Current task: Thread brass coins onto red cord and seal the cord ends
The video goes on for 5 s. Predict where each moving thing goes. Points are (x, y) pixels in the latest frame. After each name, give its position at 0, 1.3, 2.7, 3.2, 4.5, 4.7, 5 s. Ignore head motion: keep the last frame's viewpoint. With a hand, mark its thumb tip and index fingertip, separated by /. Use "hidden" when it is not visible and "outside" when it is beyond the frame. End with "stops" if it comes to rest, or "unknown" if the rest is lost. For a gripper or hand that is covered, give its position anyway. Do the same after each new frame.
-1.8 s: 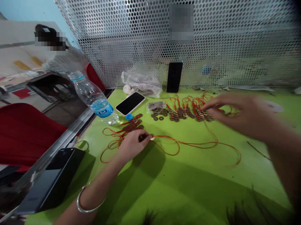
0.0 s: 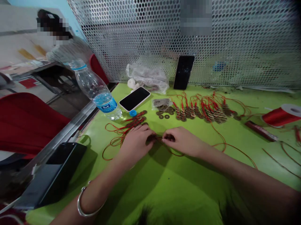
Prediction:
red cord strung with brass coins: (157, 137) (154, 138) (163, 143) (155, 144) (150, 140) (150, 140) (171, 143)
left hand: (153, 139)/(156, 137) (153, 140)/(154, 138) (167, 143)/(174, 139) (177, 151)/(183, 143) (176, 123)/(177, 122) (167, 115)/(168, 114) (180, 136)/(188, 136)
right hand: (163, 140)/(163, 143) (173, 141)/(168, 143) (234, 151)/(231, 152) (198, 151)/(193, 150) (199, 132)/(193, 128) (201, 133)/(198, 132) (186, 138)/(185, 137)

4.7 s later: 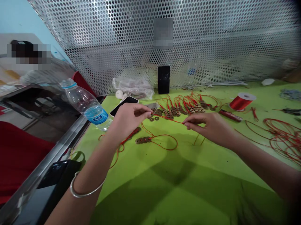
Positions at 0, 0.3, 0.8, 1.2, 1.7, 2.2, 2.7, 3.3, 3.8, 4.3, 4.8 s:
red cord strung with brass coins: (144, 140) (162, 138) (144, 139) (146, 138) (143, 139) (146, 138) (151, 140) (158, 147) (154, 138) (153, 139) (158, 139)
left hand: (154, 115)/(155, 115) (168, 131)/(174, 129) (158, 122)/(162, 119) (161, 124)/(163, 115) (158, 117)/(158, 117) (158, 118)/(161, 119) (160, 124)/(162, 125) (169, 131)/(171, 133) (154, 130)/(157, 128) (147, 139)/(151, 137) (155, 141)/(157, 139)
right hand: (185, 125)/(183, 125) (173, 131)/(172, 131) (177, 127)/(174, 125) (180, 126)/(177, 125) (180, 132)/(178, 128) (177, 141)/(179, 144) (178, 133)/(177, 134) (173, 133)/(172, 130) (209, 124)/(199, 119) unknown

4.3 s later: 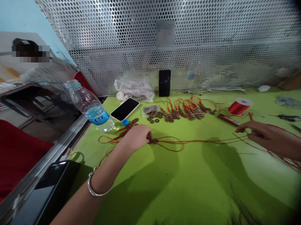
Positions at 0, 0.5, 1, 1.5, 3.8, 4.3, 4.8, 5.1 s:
red cord strung with brass coins: (153, 141) (158, 141) (157, 141) (155, 141) (147, 141) (147, 142) (148, 144) (148, 145)
left hand: (147, 141)/(151, 139) (155, 143)/(157, 141) (152, 142)/(156, 142) (150, 142)/(154, 141) (179, 147)/(184, 147) (181, 151)/(185, 148) unknown

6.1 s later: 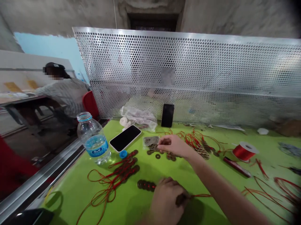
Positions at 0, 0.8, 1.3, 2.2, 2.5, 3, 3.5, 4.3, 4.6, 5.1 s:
red cord strung with brass coins: (147, 186) (148, 183) (148, 182) (165, 186) (165, 181) (157, 181) (156, 184) (156, 184) (155, 183) (152, 184)
single brass coin: (159, 148) (188, 183) (184, 182) (177, 182) (169, 180) (161, 183) hidden hidden hidden hidden
left hand: (186, 202)/(193, 201) (182, 184)/(185, 188) (180, 184)/(185, 186) (178, 183)/(180, 183) (172, 179)/(172, 180) (158, 179)/(161, 178) (160, 188)/(162, 181) (160, 189)/(162, 180) (162, 188)/(161, 182) (143, 180)/(146, 172)
right hand: (158, 149)/(159, 149) (191, 184)/(189, 181) (189, 186)/(184, 183) (190, 186)/(193, 187) (191, 186)/(194, 183) (194, 190)/(188, 183) (196, 193)/(189, 193) (196, 194)/(192, 197) (195, 194)/(192, 197) (195, 194)/(192, 192)

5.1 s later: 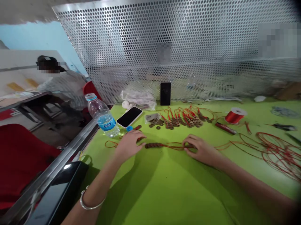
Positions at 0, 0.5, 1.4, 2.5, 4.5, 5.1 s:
left hand: (146, 143)/(148, 138) (151, 148)/(151, 145) (152, 147)/(154, 145) (155, 148)/(159, 145) (146, 148)/(150, 145) (150, 147)/(152, 144)
right hand: (187, 148)/(184, 147) (168, 148)/(164, 144) (159, 147)/(157, 145) (163, 148)/(160, 144) (160, 158)/(150, 150) (162, 154)/(153, 146)

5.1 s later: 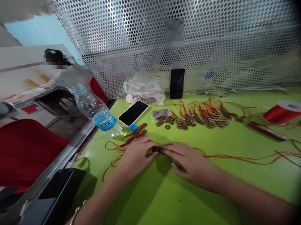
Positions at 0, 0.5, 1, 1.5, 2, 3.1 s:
red cord strung with brass coins: (159, 149) (158, 149) (159, 149) (164, 150) (164, 150) (166, 148)
left hand: (157, 152)/(160, 148) (157, 152)/(157, 149) (154, 152)/(156, 145) (157, 153)/(160, 146) (154, 152)/(158, 147) (155, 156)/(166, 151)
right hand: (173, 163)/(160, 152) (173, 163)/(160, 151) (173, 163)/(162, 151) (181, 147)/(175, 150) (175, 154)/(172, 149) (173, 151)/(169, 142)

